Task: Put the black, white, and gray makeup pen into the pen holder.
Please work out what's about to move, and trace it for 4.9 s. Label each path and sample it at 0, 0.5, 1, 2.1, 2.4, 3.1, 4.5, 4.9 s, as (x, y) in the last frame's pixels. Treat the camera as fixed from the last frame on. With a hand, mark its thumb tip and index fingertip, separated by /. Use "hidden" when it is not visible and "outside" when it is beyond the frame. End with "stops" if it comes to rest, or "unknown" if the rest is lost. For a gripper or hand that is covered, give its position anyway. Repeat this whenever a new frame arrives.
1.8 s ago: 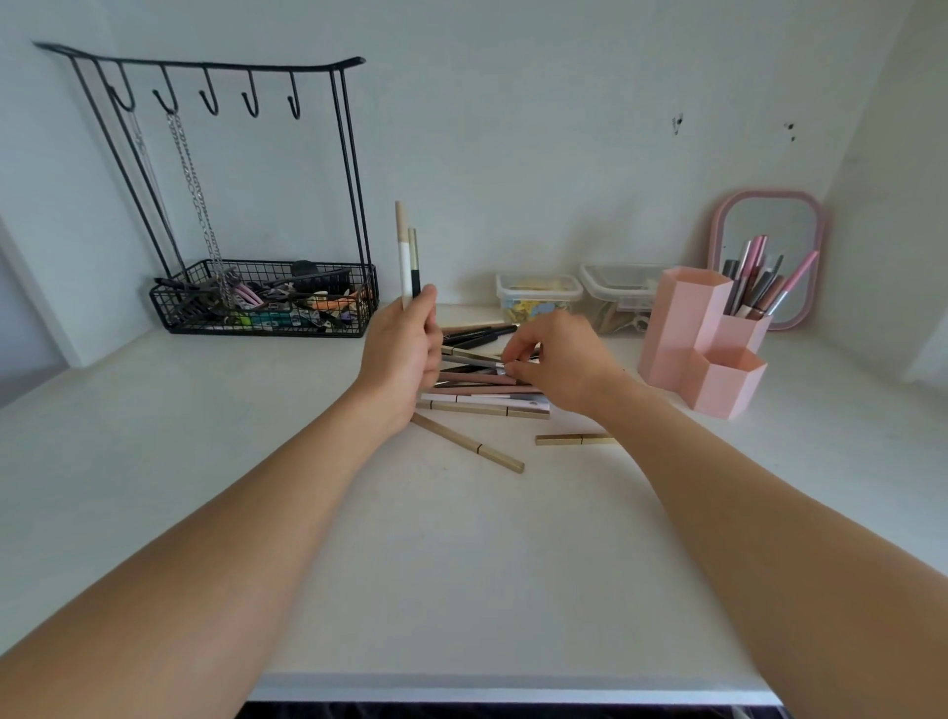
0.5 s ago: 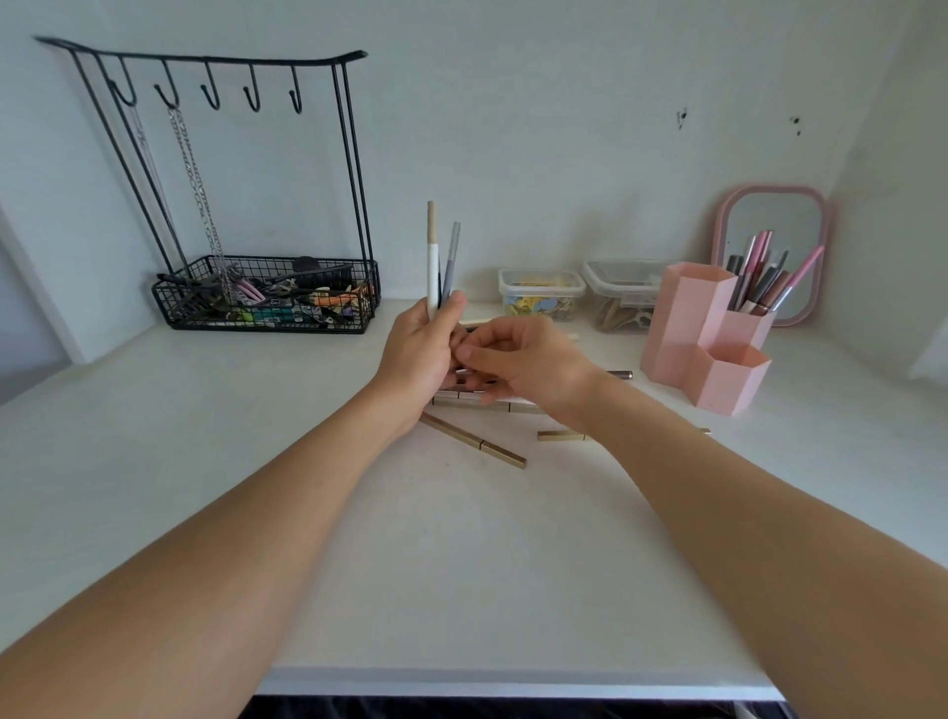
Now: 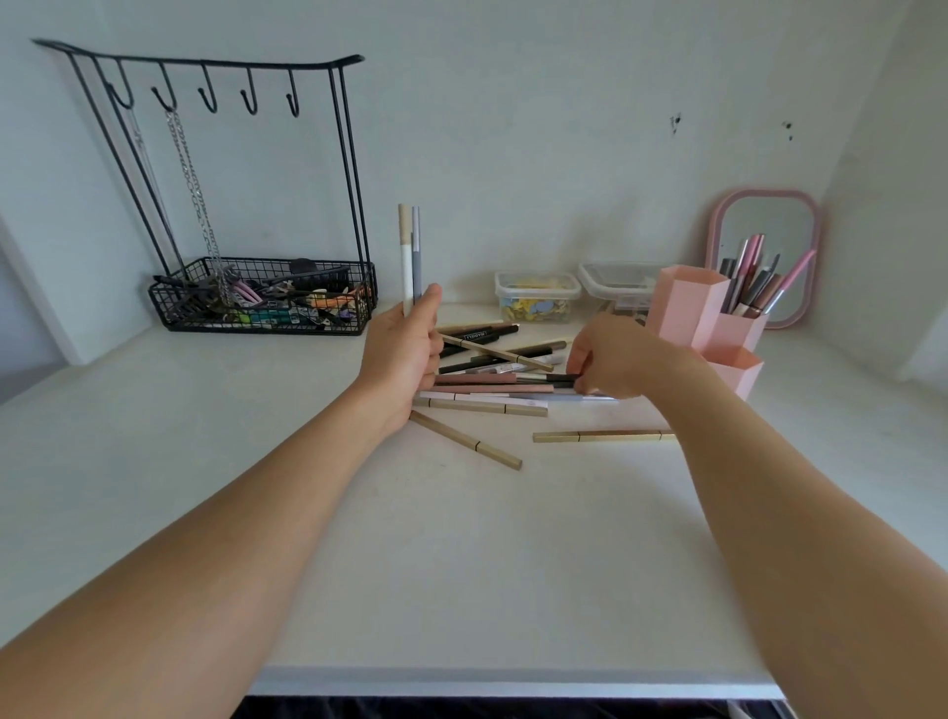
bunch of makeup pens: (410, 289) (414, 289) (471, 297) (415, 292) (419, 293) (468, 299) (390, 284) (442, 290)
dark makeup pen with silver cap: (548, 379) (533, 349) (491, 312) (428, 297) (431, 295) (470, 305) (403, 286) hidden
slim silver makeup pen: (560, 397) (560, 397) hidden (532, 395) (539, 357) (478, 320) (393, 277) (447, 289)
pale pink makeup pen: (492, 388) (492, 388) (492, 388) (492, 388) (492, 388) hidden (499, 321) (462, 307)
left hand: (438, 288)/(423, 327) (449, 294)/(432, 323) (509, 330)/(498, 334) (458, 300)/(440, 341) (455, 294)/(443, 334) (503, 336)/(484, 354) (448, 277)/(428, 319) (497, 298)/(480, 329)
right hand: (574, 377)/(574, 371) (539, 357)/(537, 352) (492, 324)/(489, 323) (540, 396)/(533, 394) (535, 353)/(534, 359) (481, 320)/(480, 332) (520, 338)/(518, 350) (470, 335)/(461, 340)

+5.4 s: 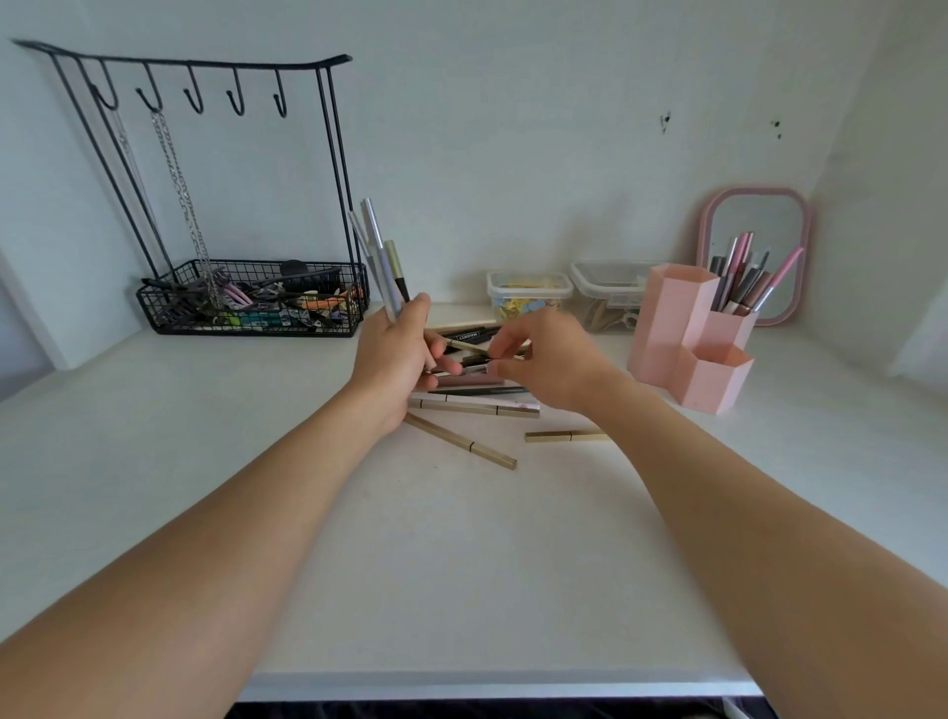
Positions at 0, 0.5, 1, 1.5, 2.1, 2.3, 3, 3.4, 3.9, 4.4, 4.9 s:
bunch of makeup pens: (388, 289) (376, 288) (397, 290) (427, 294) (384, 289) (386, 287) (427, 293) (445, 297) (393, 290) (397, 293) (442, 299)
pale pink makeup pen: (419, 298) (387, 288) (408, 289) hidden hidden hidden hidden hidden hidden hidden hidden
rose makeup pen: (465, 379) (466, 380) (433, 278) (441, 297) (395, 284) (406, 280) (447, 292) (455, 295) hidden hidden hidden
white makeup pen: (476, 401) (476, 401) hidden hidden (477, 404) (476, 401) (488, 293) (469, 314) (411, 295) (409, 296) (451, 300)
white makeup pen with clear cap: hidden hidden hidden hidden hidden hidden (504, 370) (513, 368) (522, 367) (521, 343) (477, 320)
left hand: (422, 297)/(425, 321) (423, 288)/(412, 319) (459, 277)/(458, 310) (479, 309)/(463, 338) (438, 297)/(428, 323) (439, 300)/(417, 320) (479, 296)/(474, 333) (507, 334)/(492, 346) (446, 297)/(429, 319) (446, 297)/(448, 322) (505, 322)/(483, 345)
right hand: (492, 363)/(494, 358) (495, 382)/(504, 382) (466, 330)/(458, 337) (452, 364)/(459, 370) (482, 406)/(487, 405) (480, 404)/(491, 404) (485, 310)/(480, 317) (484, 325)/(471, 333) (512, 376)/(500, 361) (499, 317)/(504, 338) (481, 303)/(480, 312)

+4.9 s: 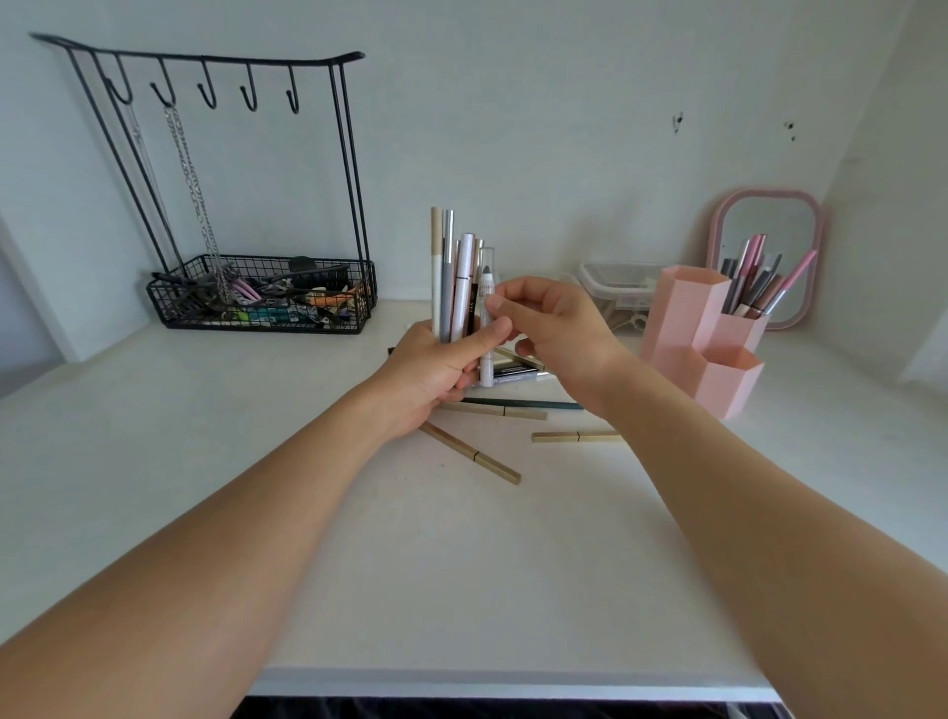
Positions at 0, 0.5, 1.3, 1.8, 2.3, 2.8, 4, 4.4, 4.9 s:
bunch of makeup pens: (452, 297) (418, 290) (412, 291) (393, 284) (442, 297) (462, 302) (405, 289) (433, 290) (462, 300)
white makeup pen: (461, 298) (426, 289) (421, 291) (404, 278) (460, 301) hidden hidden hidden hidden
white makeup pen with clear cap: (486, 319) (442, 310) (432, 305) (419, 290) hidden hidden hidden hidden hidden
black makeup pen: hidden hidden (510, 386) (519, 313) (492, 300) (478, 312) (421, 278) (452, 279) (445, 278)
slim gray makeup pen: hidden hidden hidden (530, 397) hidden hidden (522, 358) (488, 293) (483, 308)
left hand: (514, 321)/(491, 343) (467, 298)/(460, 320) (456, 289)/(448, 320) (451, 276)/(443, 308) (517, 339)/(480, 338) (499, 351)/(490, 348) (453, 285)/(440, 312) (501, 299)/(480, 323) (513, 348)/(496, 347)
right hand: (490, 302)/(489, 311) (514, 365)/(507, 352) (520, 391)/(522, 381) (524, 320)/(525, 325) (493, 308)/(495, 302) (479, 320)/(484, 319) (524, 371)/(535, 372) (492, 306)/(483, 307) (480, 330)/(481, 330)

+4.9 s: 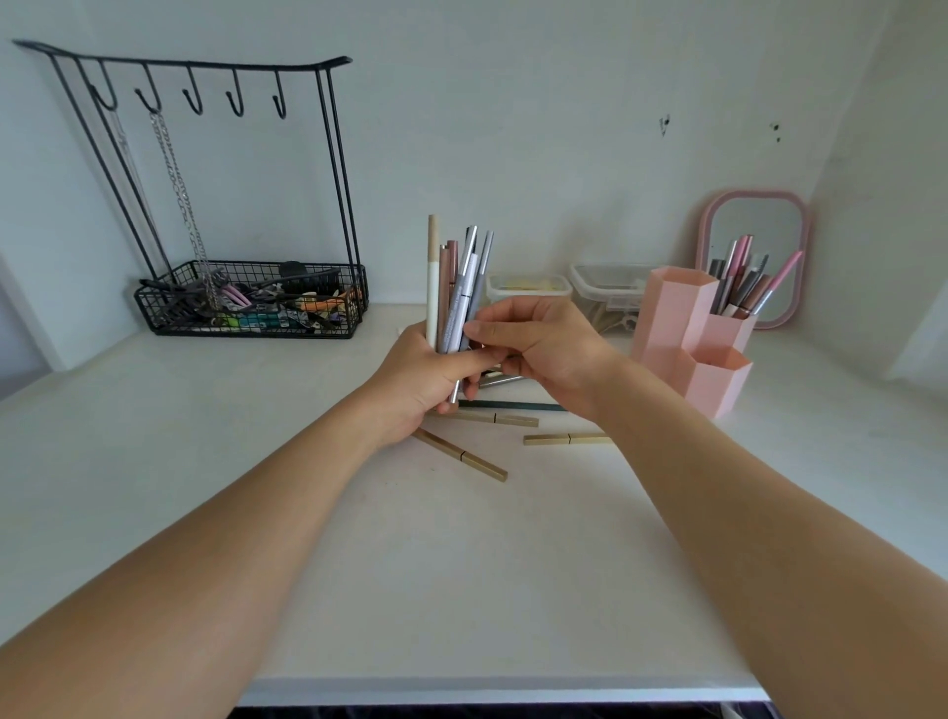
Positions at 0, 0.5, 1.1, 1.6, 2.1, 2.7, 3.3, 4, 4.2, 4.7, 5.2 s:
bunch of makeup pens: (452, 304) (409, 291) (393, 294) (443, 299) (410, 295) (402, 294) (375, 284) (462, 292) (514, 311) (659, 287) (841, 401)
black makeup pen: (434, 282) (428, 280) (411, 284) (465, 298) (426, 290) hidden hidden hidden hidden hidden hidden
slim gray makeup pen: (472, 311) (420, 282) (403, 284) (456, 293) hidden hidden hidden hidden hidden hidden hidden
dark green makeup pen: (504, 405) (504, 405) (506, 403) (493, 290) (432, 286) (423, 283) (394, 272) hidden hidden hidden hidden
black makeup pen: hidden hidden hidden hidden hidden (499, 360) (498, 306) (487, 326) hidden hidden hidden
left hand: (503, 352)/(487, 350) (459, 304)/(441, 317) (445, 300)/(430, 316) (497, 329)/(485, 337) (457, 310)/(451, 317) (455, 301)/(438, 318) (431, 285)/(416, 306) (506, 335)/(483, 349) (522, 374)/(534, 326) (523, 366)/(503, 349) (611, 373)/(603, 362)
right hand: (470, 334)/(471, 334) (496, 368)/(500, 366) (515, 404)/(514, 405) (490, 309)/(488, 318) (518, 356)/(511, 358) (514, 364)/(506, 364) (519, 305)/(517, 301) (476, 307)/(470, 290) (451, 326)/(460, 320) (600, 276)/(618, 293) (749, 385)/(769, 393)

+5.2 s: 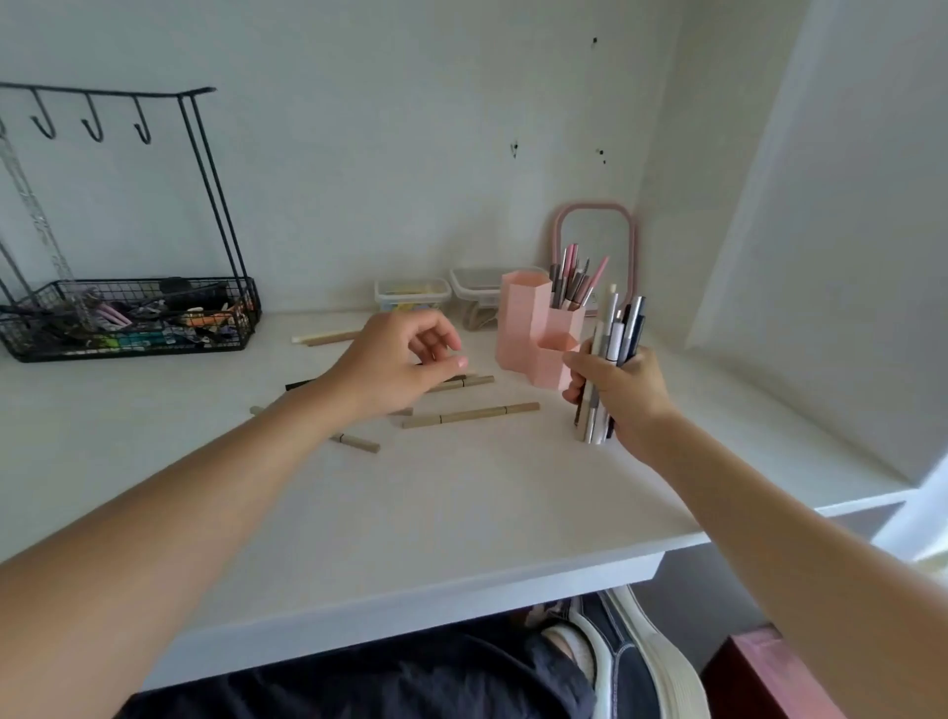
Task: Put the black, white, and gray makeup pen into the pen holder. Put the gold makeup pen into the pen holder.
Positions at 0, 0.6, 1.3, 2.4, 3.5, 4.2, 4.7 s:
bunch of makeup pens: (609, 369) (561, 208) (511, 244) (521, 280) stops
cream makeup pen: (333, 336) (333, 336) (333, 336) (344, 331) (368, 384) (365, 384) (386, 342)
slim pink makeup pencil: (342, 340) (342, 340) (342, 340) (345, 337) (362, 390) (360, 389) (375, 382)
left hand: (464, 363)/(456, 355) (434, 340)/(431, 344) (439, 347)/(434, 352) (290, 325)/(293, 326) (323, 333)/(328, 329) (338, 357)/(350, 365) (338, 318)/(350, 346)
right hand: (569, 363)/(580, 368) (532, 197)/(539, 195) (487, 250)/(501, 248) (381, 334)/(363, 320) (380, 366)/(375, 363) (390, 382)/(383, 379) (379, 350)/(375, 351)

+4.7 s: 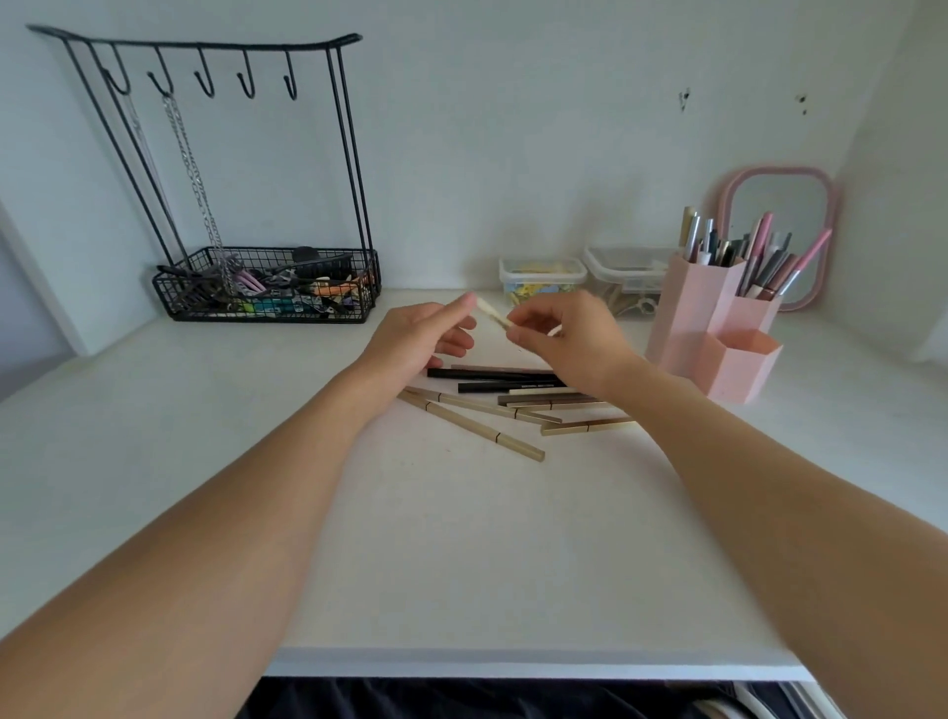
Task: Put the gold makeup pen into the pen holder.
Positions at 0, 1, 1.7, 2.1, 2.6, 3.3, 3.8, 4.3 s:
cream makeup pen: (511, 325) (442, 271) (425, 280) (422, 280) (485, 283) (418, 256) (412, 271) (496, 282)
slim pink makeup pencil: (501, 369) (501, 369) (512, 371) (521, 356) (504, 303) (429, 268) (405, 275) (489, 282)
black makeup pen: (490, 375) (490, 375) (490, 375) (490, 375) (490, 375) (490, 375) (513, 346) (489, 289)
left hand: (470, 291)/(477, 325) (448, 271)/(454, 312) (434, 278)/(431, 312) (428, 280)/(436, 313) (506, 310)/(502, 318) (439, 265)/(444, 292) (429, 284)/(433, 307) (522, 297)/(515, 321)
right hand: (511, 331)/(506, 332) (509, 338)/(508, 339) (533, 373)/(529, 371) (530, 369)/(535, 367) (497, 329)/(492, 328) (519, 352)/(528, 349) (527, 356)/(530, 361) (496, 328)/(491, 327)

